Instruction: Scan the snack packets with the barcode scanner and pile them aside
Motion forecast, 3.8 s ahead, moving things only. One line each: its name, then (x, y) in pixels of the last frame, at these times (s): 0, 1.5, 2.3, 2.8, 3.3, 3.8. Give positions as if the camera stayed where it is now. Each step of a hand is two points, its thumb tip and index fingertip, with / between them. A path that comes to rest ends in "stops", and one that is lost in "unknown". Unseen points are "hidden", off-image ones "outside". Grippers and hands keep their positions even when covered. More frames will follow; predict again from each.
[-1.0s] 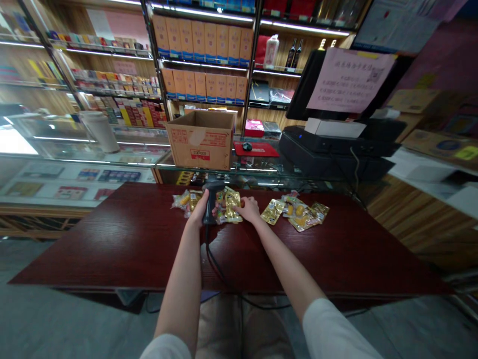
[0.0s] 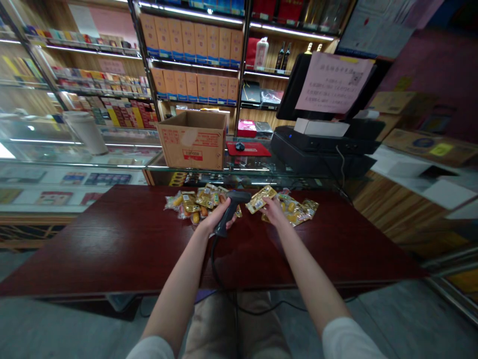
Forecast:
black barcode scanner: (230, 209) (224, 204) (233, 210) (214, 199) (215, 202) (221, 202)
gold foil snack packet: (261, 198) (262, 212) hidden hidden hidden hidden
small clear snack packet: hidden (272, 194) (263, 200) hidden hidden hidden
orange-red snack packet: hidden hidden hidden (233, 193) (232, 193) (245, 191)
left hand: (232, 197)/(237, 213) (224, 191)/(234, 203) (235, 196)/(242, 211) (210, 186)/(219, 197) (213, 187)/(223, 196) (219, 188)/(230, 200)
right hand: (262, 198)/(265, 193) (276, 187)/(267, 192) (268, 191)/(259, 192) (261, 209)/(256, 201) (242, 198)/(244, 188) (251, 193)/(248, 195)

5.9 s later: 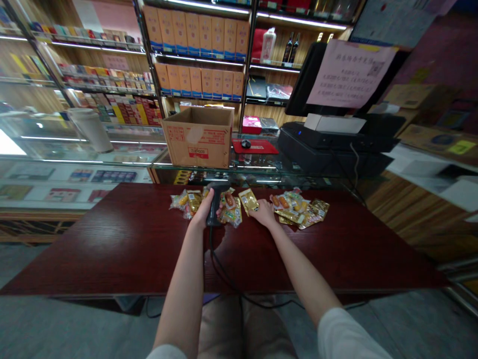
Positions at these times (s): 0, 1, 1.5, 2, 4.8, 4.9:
black barcode scanner: (215, 200) (228, 201) (212, 200) stops
gold foil snack packet: (248, 201) (268, 192) (279, 197) stops
small green-labelled snack packet: (235, 216) (235, 216) (235, 216) (240, 214) (245, 221) (245, 221)
left hand: (213, 186)/(220, 199) (226, 190)/(232, 202) (211, 186)/(217, 197) (215, 186)/(223, 200) (211, 187)/(219, 196) (212, 187)/(220, 196)
right hand: (249, 210)/(254, 205) (267, 200)/(270, 190) (242, 213)/(237, 205) (245, 211)/(246, 198) (233, 208)/(233, 198) (235, 207)/(235, 200)

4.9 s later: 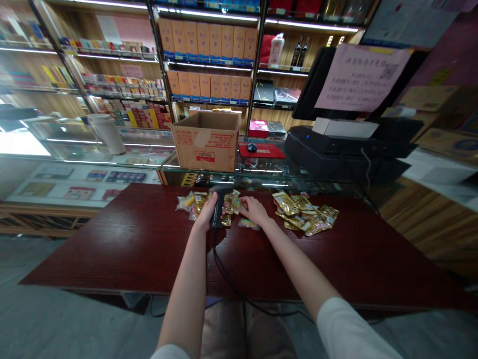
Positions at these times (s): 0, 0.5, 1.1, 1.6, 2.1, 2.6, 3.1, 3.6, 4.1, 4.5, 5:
black barcode scanner: (219, 202) (229, 206) (241, 211) (246, 216) (228, 204) (224, 204) (234, 207) (236, 208) (240, 212) (242, 215) (232, 205)
orange sausage snack packet: (240, 203) (271, 204) (269, 203) (273, 202) (297, 201) (300, 203) (300, 203) (300, 203) (300, 203) hidden hidden
small yellow snack packet: hidden (258, 204) (258, 204) (258, 204) (258, 204) (263, 206) (267, 199) (265, 199) (265, 200) (297, 199) hidden
small green-labelled snack packet: (249, 224) (249, 224) (249, 224) (249, 224) (249, 224) (249, 224) (249, 224) (249, 224) (249, 224) (249, 224) (248, 213)
left hand: (218, 190)/(225, 199) (228, 194)/(236, 205) (239, 199)/(247, 213) (247, 202)/(251, 219) (226, 193)/(232, 207) (224, 191)/(229, 203) (233, 195)/(239, 209) (236, 196)/(241, 211) (241, 198)/(247, 213) (243, 202)/(250, 211) (228, 192)/(241, 203)
right hand: (240, 211)/(240, 203) (274, 199)/(274, 202) (268, 204)/(272, 203) (270, 201)/(273, 200) (290, 204)/(288, 199) (261, 210)/(264, 208) (271, 199)/(271, 198) (271, 206)/(269, 206) (272, 207)/(265, 204) (292, 204)/(295, 198) (254, 217)/(251, 206)

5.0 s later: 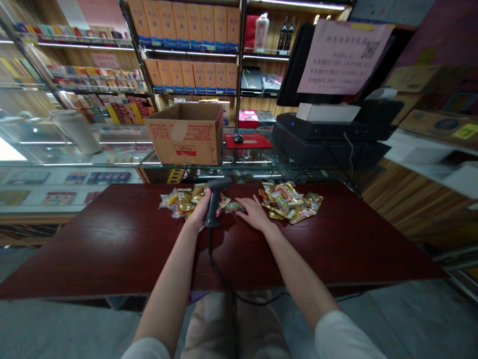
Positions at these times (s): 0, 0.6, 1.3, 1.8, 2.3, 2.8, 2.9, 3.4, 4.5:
black barcode scanner: (214, 199) (223, 206) (225, 206) (186, 191) (186, 198) (190, 201) (190, 198) (205, 201) (189, 196)
small green-labelled snack packet: (234, 206) (252, 196) (256, 195) (297, 197) hidden hidden hidden hidden hidden
gold foil snack packet: hidden hidden hidden (214, 189) (214, 191) (222, 204) (234, 198) (237, 192) (277, 223)
left hand: (210, 187)/(224, 197) (221, 193)/(232, 205) (222, 193)/(234, 204) (196, 186)/(192, 190) (191, 193)/(190, 194) (195, 198)/(192, 198) (196, 195)/(193, 197) (211, 197)/(212, 205) (191, 187)/(198, 196)
right hand: (239, 210)/(236, 200) (253, 201)/(251, 192) (256, 198)/(253, 190) (285, 191)/(300, 184) (213, 196)/(220, 186) (221, 208)/(227, 200) (229, 201)/(235, 196) (235, 197)/(241, 191) (225, 205)/(226, 199)

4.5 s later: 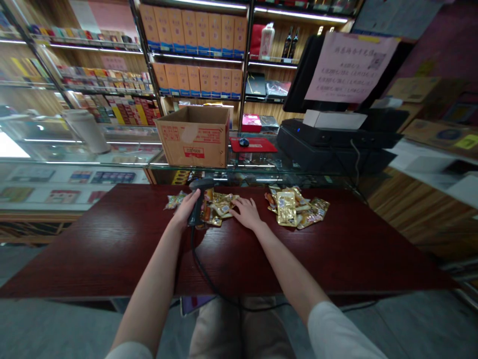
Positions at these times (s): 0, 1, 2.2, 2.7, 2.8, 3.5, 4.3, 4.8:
black barcode scanner: (198, 197) (212, 204) (197, 198) (199, 199) (199, 199) (205, 201) (210, 202) (215, 204)
gold foil snack packet: (228, 200) (243, 192) hidden hidden hidden hidden hidden hidden
left hand: (202, 189)/(206, 199) (218, 199)/(221, 208) (201, 189)/(208, 196) (204, 190)/(209, 200) (204, 190)/(210, 200) (210, 193)/(214, 202) (214, 195)/(220, 205) (219, 196)/(223, 206)
right hand: (232, 208)/(233, 202) (242, 199)/(249, 197) (245, 202)/(242, 197) (234, 211)/(237, 204) (235, 212)/(237, 206) (245, 202)/(241, 204) (241, 202)/(238, 190) (240, 203)/(236, 190)

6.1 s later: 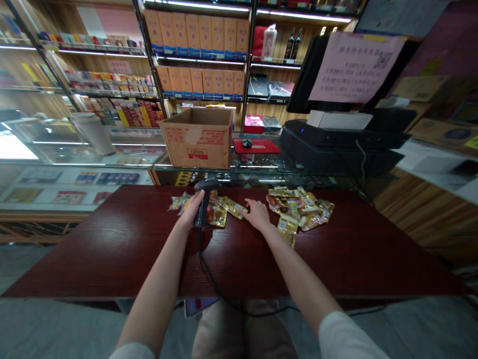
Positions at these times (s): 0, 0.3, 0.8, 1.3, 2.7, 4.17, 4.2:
black barcode scanner: (203, 199) (203, 200) (215, 203) (220, 208) (200, 198) (219, 206) (219, 206)
gold foil snack packet: (235, 208) (237, 208) (244, 199) (245, 200) hidden hidden hidden
gold foil snack packet: (219, 215) (219, 215) (219, 215) (219, 215) (235, 209) (241, 194) (241, 194)
left hand: (206, 190)/(213, 199) (206, 189)/(213, 198) (217, 195)/(223, 206) (224, 201)/(226, 213) (204, 187)/(210, 195) (222, 198)/(227, 206) (221, 198)/(227, 205)
right hand: (242, 209)/(245, 203) (244, 212)/(248, 209) (247, 204)/(249, 197) (246, 205)/(249, 196) (234, 216)/(234, 207) (242, 208)/(247, 202) (242, 208)/(247, 202)

